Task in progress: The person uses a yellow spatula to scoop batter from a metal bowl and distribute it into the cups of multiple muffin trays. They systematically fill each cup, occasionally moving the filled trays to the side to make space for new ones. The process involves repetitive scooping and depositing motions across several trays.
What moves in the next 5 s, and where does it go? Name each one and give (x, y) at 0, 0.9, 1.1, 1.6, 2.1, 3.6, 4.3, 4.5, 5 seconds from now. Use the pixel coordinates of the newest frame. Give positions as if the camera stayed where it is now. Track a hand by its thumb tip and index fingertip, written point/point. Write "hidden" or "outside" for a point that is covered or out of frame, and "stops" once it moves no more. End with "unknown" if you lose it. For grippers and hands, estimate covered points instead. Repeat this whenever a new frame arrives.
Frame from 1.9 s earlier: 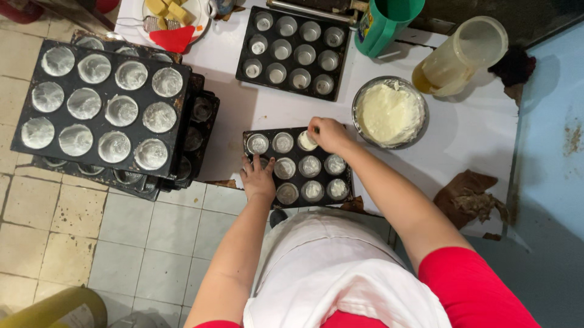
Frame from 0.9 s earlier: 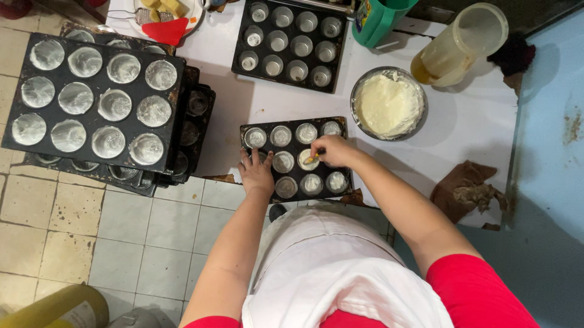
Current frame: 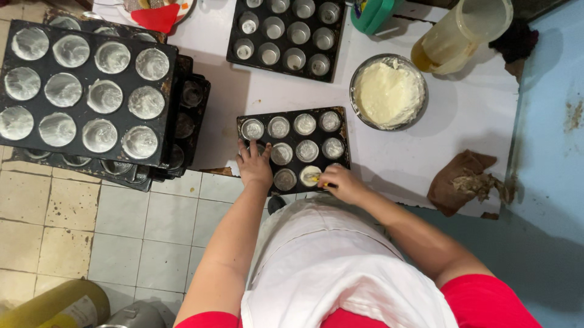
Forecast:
yellow spatula brush with black grip: (318, 180) (318, 160) (319, 145) (316, 144) (329, 125) (334, 117) (345, 103) (394, 86) (409, 97)
right hand: (322, 189)/(322, 184) (318, 165)/(319, 158) (320, 150)/(323, 145) (317, 151)/(317, 143) (328, 129)/(331, 121) (335, 123)/(338, 118) (345, 105)/(346, 102) (389, 87)/(393, 81) (409, 101)/(415, 97)

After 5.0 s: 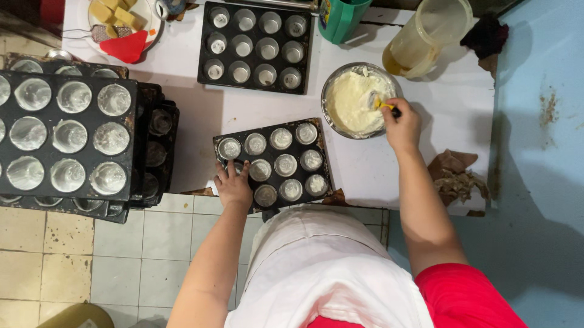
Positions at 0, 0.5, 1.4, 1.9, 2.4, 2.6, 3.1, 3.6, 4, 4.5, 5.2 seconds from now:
yellow spatula brush with black grip: (383, 105) (384, 118) (323, 159) (318, 157) (326, 190) (329, 182) (323, 175) (327, 179) (325, 182) (323, 181) (367, 157)
left hand: (242, 185)/(247, 162) (243, 187)/(247, 162) (243, 184)/(248, 160) (243, 182)/(247, 159) (242, 182)/(248, 158) (243, 180)/(247, 157) (244, 181)/(247, 156) (242, 183)/(246, 158) (245, 182)/(248, 157) (245, 184)/(247, 157) (223, 201)/(200, 192)
right hand: (384, 109)/(389, 104) (390, 121)/(394, 117) (327, 164)/(326, 156) (315, 158)/(317, 154) (330, 197)/(328, 194) (329, 186)/(330, 183) (320, 177)/(322, 169) (332, 185)/(330, 174) (324, 190)/(324, 182) (323, 188)/(324, 183) (375, 160)/(375, 156)

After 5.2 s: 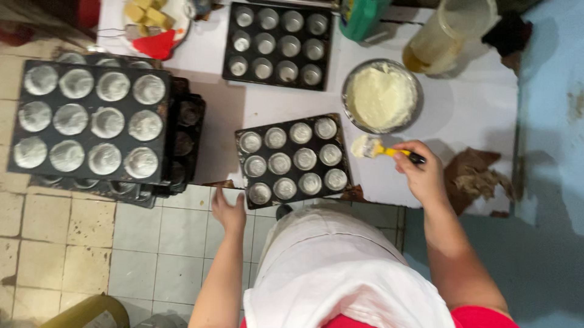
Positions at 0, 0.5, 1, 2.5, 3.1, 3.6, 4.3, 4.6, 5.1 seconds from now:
yellow spatula brush with black grip: (388, 151) (383, 144) (411, 129) (337, 144) (343, 146) (339, 145) (332, 153) (331, 157) (335, 159)
black twelve-cup muffin tray with worn edges: (292, 161) (297, 159) (190, 110) (85, 121) stops
left hand: (243, 195)/(222, 186) (256, 200)/(252, 200) (134, 202)/(124, 191) (263, 166)/(239, 143) (226, 150)/(197, 138) (241, 141)/(217, 119) (235, 152)/(210, 126) (215, 162)/(184, 139) (207, 164)/(165, 137)
right hand: (396, 153)/(396, 150) (403, 142)/(398, 140) (437, 132)/(430, 134) (348, 143)/(343, 144) (352, 148)/(351, 147) (348, 147)/(345, 146) (341, 156)/(338, 154) (340, 160)/(337, 158) (344, 162)/(340, 159)

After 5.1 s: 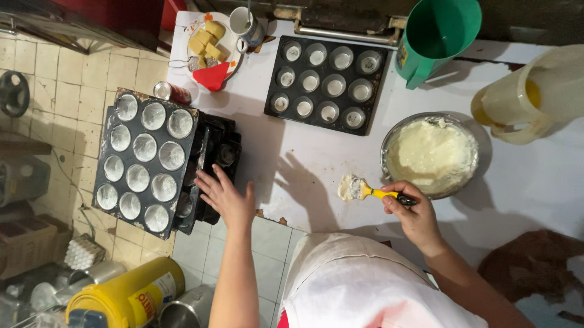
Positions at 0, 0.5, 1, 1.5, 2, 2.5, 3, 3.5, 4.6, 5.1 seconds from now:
yellow spatula brush with black grip: (377, 193) (429, 175) (470, 158) (466, 159) (469, 144) (468, 143) (462, 141) (462, 143) (443, 142) (439, 134)
black twelve-cup muffin tray: (323, 85) (323, 85) (323, 85) (323, 85) (323, 85) (323, 85) (318, 72) (284, 72) (325, 178) (335, 187)
left hand: (250, 183)/(211, 164) (251, 182)/(215, 163) (315, 156)/(314, 145) (333, 114)/(334, 104) (343, 124)/(343, 122) (365, 162)/(371, 161) (304, 110)/(301, 111) (289, 121)/(287, 114) (296, 188)/(281, 175) (321, 211)/(324, 209)
right hand: (386, 199)/(384, 192) (442, 180)/(441, 174) (477, 160)/(478, 153) (472, 161)/(473, 155) (480, 148)/(480, 141) (473, 146)/(478, 136) (464, 147)/(467, 138) (468, 147)/(468, 140) (436, 145)/(439, 138) (431, 135)/(437, 132)

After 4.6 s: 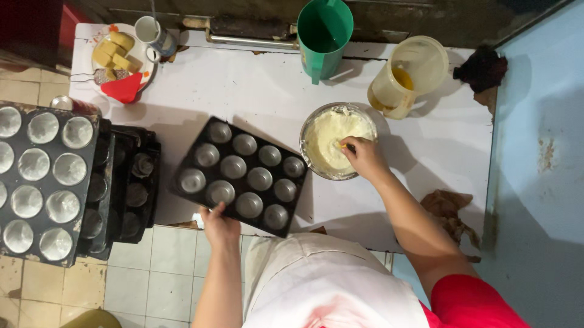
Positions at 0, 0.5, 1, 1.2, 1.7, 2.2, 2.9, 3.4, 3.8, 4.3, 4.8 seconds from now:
yellow spatula brush with black grip: (346, 146) (342, 140) (349, 142) (374, 135) (284, 167) (287, 192) (314, 195) (359, 135) (352, 131) (375, 131) (265, 169)
black twelve-cup muffin tray: (244, 174) (263, 195) (269, 202) (270, 204) (266, 201) (268, 198) (267, 198) (269, 195) (270, 195) (270, 200) (267, 199)
left hand: (223, 205)/(208, 193) (255, 232)/(258, 230) (252, 234)/(241, 222) (256, 236)/(234, 206) (257, 235)/(252, 202) (260, 234)/(255, 200) (259, 234)/(254, 200) (260, 234)/(254, 199) (260, 234)/(254, 200) (259, 235)/(239, 197) (261, 233)/(231, 198)
right hand: (341, 149)/(343, 143) (336, 141)/(340, 139) (348, 142)/(350, 138) (386, 132)/(380, 135) (287, 171)/(289, 165) (290, 198)/(292, 193) (320, 201)/(318, 196) (355, 134)/(361, 132) (347, 130)/(352, 129) (394, 130)/(384, 134) (267, 174)/(269, 168)

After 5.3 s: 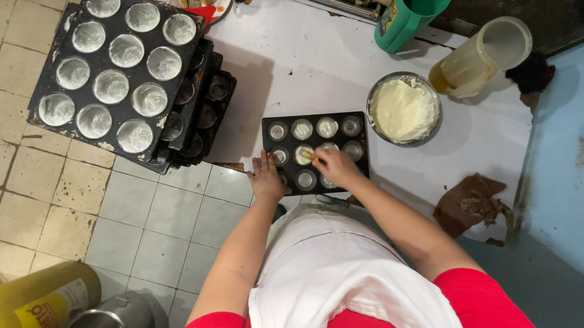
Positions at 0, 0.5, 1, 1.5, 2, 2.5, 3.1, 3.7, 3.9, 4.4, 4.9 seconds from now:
yellow spatula brush with black grip: (311, 156) (315, 182) (345, 119) (335, 120) (329, 121) (331, 123) (309, 117) (306, 125) stops
right hand: (312, 161)/(312, 155) (316, 189)/(317, 184) (345, 124)/(347, 121) (335, 127)/(334, 118) (331, 125)/(328, 120) (329, 122)/(329, 118) (307, 121)/(312, 114) (311, 128)/(309, 122) (301, 121)/(307, 120) (306, 128)/(310, 119) (301, 125)/(305, 122)

